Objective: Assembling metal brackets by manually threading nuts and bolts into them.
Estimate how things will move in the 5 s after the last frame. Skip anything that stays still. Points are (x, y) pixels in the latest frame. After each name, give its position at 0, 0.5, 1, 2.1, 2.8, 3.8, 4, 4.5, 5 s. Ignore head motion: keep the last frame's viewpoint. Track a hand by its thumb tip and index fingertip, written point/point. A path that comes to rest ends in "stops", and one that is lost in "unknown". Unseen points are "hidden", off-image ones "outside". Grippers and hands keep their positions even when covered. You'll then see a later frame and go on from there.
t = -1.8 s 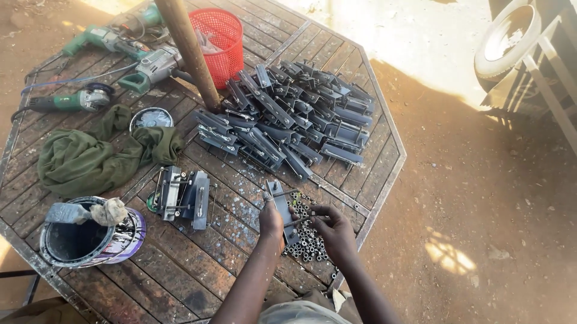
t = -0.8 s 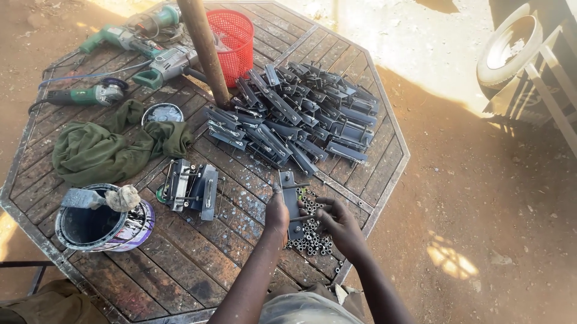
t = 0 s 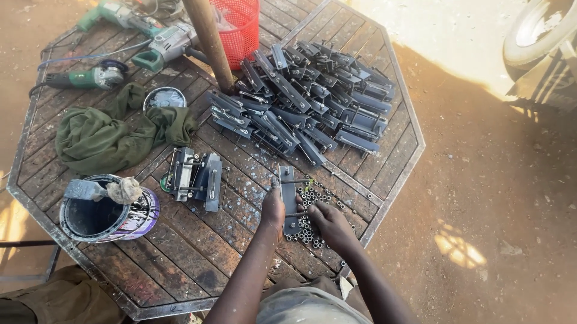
grey metal bracket with bolts: (288, 200) (278, 200) (280, 196) (308, 212) stops
small steel nut: hidden hidden (324, 216) (336, 199) (337, 202) (335, 204) (332, 202) (336, 204) hidden
left hand: (279, 188)/(295, 195) (268, 190)/(284, 193) (271, 184)/(288, 188) (299, 195)/(312, 203) (303, 192)/(316, 204) (303, 197)/(316, 209) (304, 197)/(315, 207) (305, 196)/(316, 211) (301, 194)/(312, 205)
right hand: (310, 207)/(307, 220) (320, 238)/(310, 223) (321, 222)/(320, 220) (336, 202)/(337, 199) (338, 201)/(334, 205) (341, 195)/(331, 214) (331, 205)/(335, 198) (343, 199)/(332, 212) (357, 194)/(350, 194)

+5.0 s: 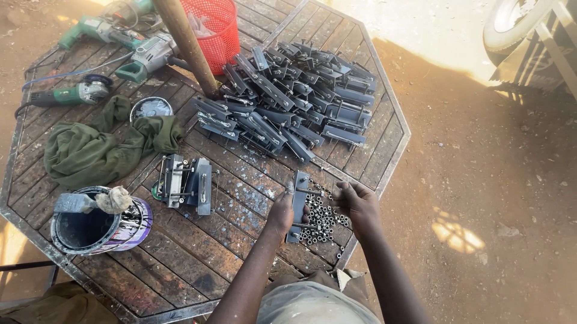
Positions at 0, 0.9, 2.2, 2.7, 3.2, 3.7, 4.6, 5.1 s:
grey metal bracket with bolts: (298, 206) (303, 202) (306, 198) (307, 199) (309, 197) stops
left hand: (291, 188)/(302, 199) (300, 189)/(305, 195) stops
right hand: (343, 183)/(338, 184) (318, 186)/(314, 180) (325, 181)/(322, 179) (321, 190)/(321, 179) (329, 189)/(327, 180) (323, 187)/(330, 188) (321, 188)/(329, 197) (313, 191)/(318, 183)

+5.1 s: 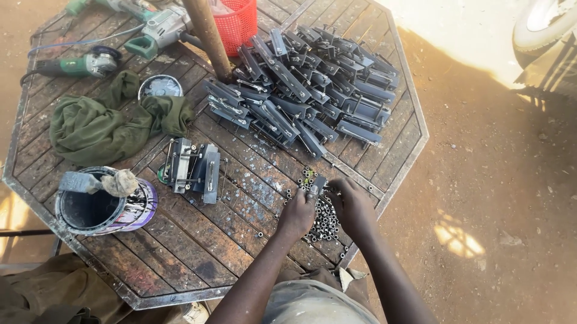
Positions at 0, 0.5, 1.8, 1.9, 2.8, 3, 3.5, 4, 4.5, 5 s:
grey metal bracket with bolts: (315, 192) (243, 172) (190, 176) stops
grey metal bracket with bolts: (280, 121) (280, 121) (277, 129) (276, 137) (279, 162) (276, 169) (282, 181) (288, 185) stops
small steel nut: hidden hidden hidden hidden hidden hidden (314, 194) (316, 204) (316, 206) (313, 207)
left hand: (313, 192)/(311, 208) (245, 172)/(246, 179) (267, 145)/(271, 147) (267, 154)/(262, 152) (282, 157)/(281, 158) (275, 159)/(279, 161) (268, 168)/(286, 174) (273, 170)/(282, 174) (278, 170)/(284, 171) (274, 169)/(284, 176)
right hand: (324, 192)/(329, 184) (318, 197)/(321, 194) (337, 194)/(339, 193) (336, 189)/(339, 189) (349, 189)/(343, 190) (343, 184)/(338, 191) (319, 197)/(319, 193) (314, 208)/(314, 197) (317, 196)/(311, 211) (315, 199)/(310, 213)

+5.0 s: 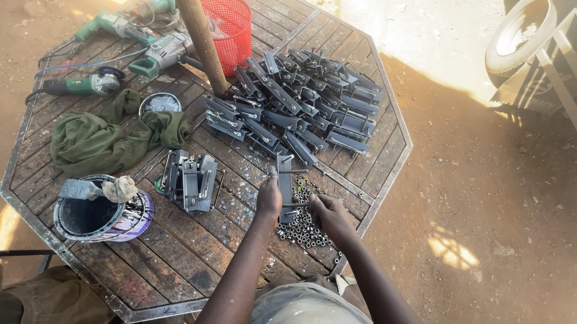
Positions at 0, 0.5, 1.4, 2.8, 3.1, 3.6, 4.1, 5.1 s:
grey metal bracket with bolts: (286, 188) (291, 190) (286, 188) (284, 186) (286, 187) (284, 185) (282, 186) (279, 174)
left hand: (273, 172)/(282, 180) (277, 177)/(287, 185) (269, 175)/(290, 182) (275, 174)/(284, 180) (279, 175)/(287, 182) (275, 172)/(285, 179) (273, 173)/(285, 180) (271, 163)/(278, 163)
right hand: (312, 196)/(307, 210) (320, 197)/(315, 208) (335, 207)/(334, 197) (310, 214)/(308, 205) (307, 208)/(313, 212) (310, 205)/(314, 194) (307, 212)/(305, 204) (330, 188)/(334, 191)

